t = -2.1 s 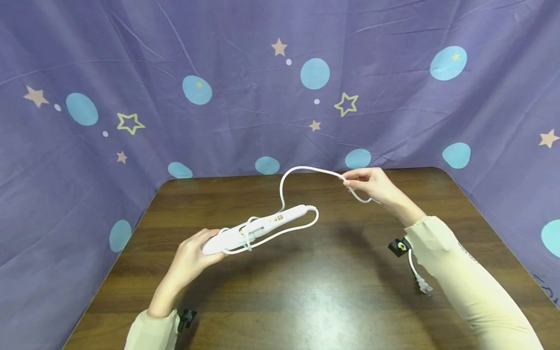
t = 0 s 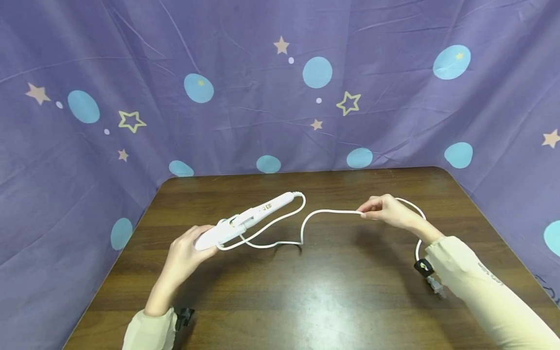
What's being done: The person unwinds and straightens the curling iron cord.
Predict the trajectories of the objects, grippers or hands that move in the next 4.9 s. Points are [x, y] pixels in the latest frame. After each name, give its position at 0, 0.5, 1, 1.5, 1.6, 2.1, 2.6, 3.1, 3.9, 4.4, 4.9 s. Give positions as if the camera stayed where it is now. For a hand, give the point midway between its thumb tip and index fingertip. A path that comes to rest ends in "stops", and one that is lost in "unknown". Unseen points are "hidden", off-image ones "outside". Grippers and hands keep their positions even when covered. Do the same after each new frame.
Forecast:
white power cord: [304, 224] [305, 219] [305, 217] [304, 219] [304, 219] [303, 218] [303, 215] [303, 215] [303, 215] [305, 212] [306, 220]
right hand: [353, 215] [355, 213] [354, 209] [353, 213] [353, 213] [344, 212] [314, 220] [286, 225] [268, 227] [274, 223] [286, 205]

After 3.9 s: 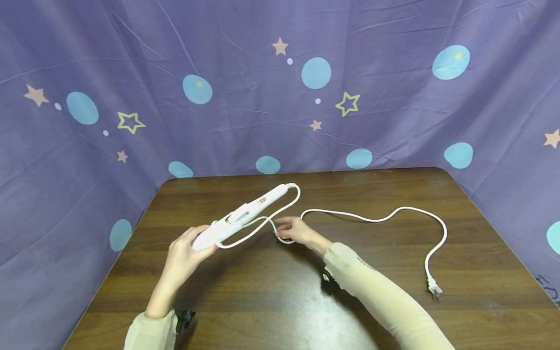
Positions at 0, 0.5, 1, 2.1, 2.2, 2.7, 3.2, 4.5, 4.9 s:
white curling iron: [240, 217] [240, 217] [242, 222] [248, 230] [249, 230] [248, 230] [232, 216] [212, 212] [214, 216]
white power cord: [302, 216] [304, 213] [305, 221] [313, 207] [313, 207] [312, 207] [314, 218] [337, 268] [339, 280]
left hand: [205, 237] [205, 238] [207, 241] [213, 244] [214, 245] [213, 244] [201, 236] [188, 233] [190, 237]
right hand: [267, 228] [273, 224] [285, 206] [303, 188] [303, 187] [302, 188] [307, 206] [334, 267] [338, 278]

